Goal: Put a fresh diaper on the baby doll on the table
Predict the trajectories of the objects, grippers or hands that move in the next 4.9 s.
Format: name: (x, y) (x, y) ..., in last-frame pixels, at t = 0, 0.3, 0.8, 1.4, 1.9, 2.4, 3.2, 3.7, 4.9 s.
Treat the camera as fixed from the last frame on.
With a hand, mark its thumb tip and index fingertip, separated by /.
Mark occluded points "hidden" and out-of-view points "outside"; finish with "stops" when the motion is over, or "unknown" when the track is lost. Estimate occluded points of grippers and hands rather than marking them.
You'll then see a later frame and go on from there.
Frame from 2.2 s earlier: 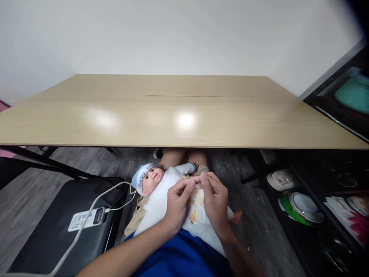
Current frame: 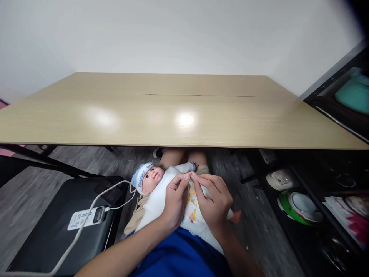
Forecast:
left hand: (189, 176)/(191, 181) (190, 176)/(193, 180) (190, 176)/(194, 180) (191, 175)/(194, 178) (205, 193)/(202, 170) (206, 194)/(203, 169) (198, 183)/(196, 174) (186, 171)/(187, 177) (190, 174)/(189, 178)
right hand: (196, 180)/(192, 175) (197, 178)/(194, 175) (197, 178)/(194, 176) (196, 175)/(197, 169) (186, 183)/(186, 175) (192, 177)/(185, 176) (203, 169)/(196, 171) (196, 174)/(194, 174) (196, 178)/(193, 175)

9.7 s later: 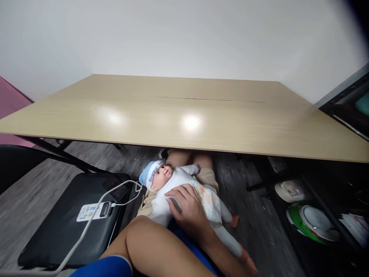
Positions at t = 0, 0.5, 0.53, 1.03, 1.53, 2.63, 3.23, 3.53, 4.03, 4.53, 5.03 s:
right hand: (169, 199)/(166, 197) (170, 199)/(166, 197) (169, 199)/(166, 197) (169, 199)/(166, 196) (167, 198)/(166, 195) (226, 172)/(219, 174) (225, 182)/(219, 175) (224, 182)/(220, 175) (231, 177)/(231, 174) (249, 171)/(236, 189) (203, 184)/(200, 181)

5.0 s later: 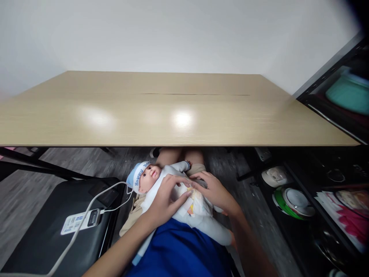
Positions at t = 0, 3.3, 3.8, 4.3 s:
white diaper with yellow print: (195, 205) (195, 170) (196, 172) (194, 173)
left hand: (190, 193)/(190, 185) (219, 231)/(219, 213) (213, 233)/(216, 216) (215, 229)/(216, 217)
right hand: (192, 182)/(190, 178) (198, 189)/(197, 187) (205, 168)/(206, 166) (205, 165)/(204, 163)

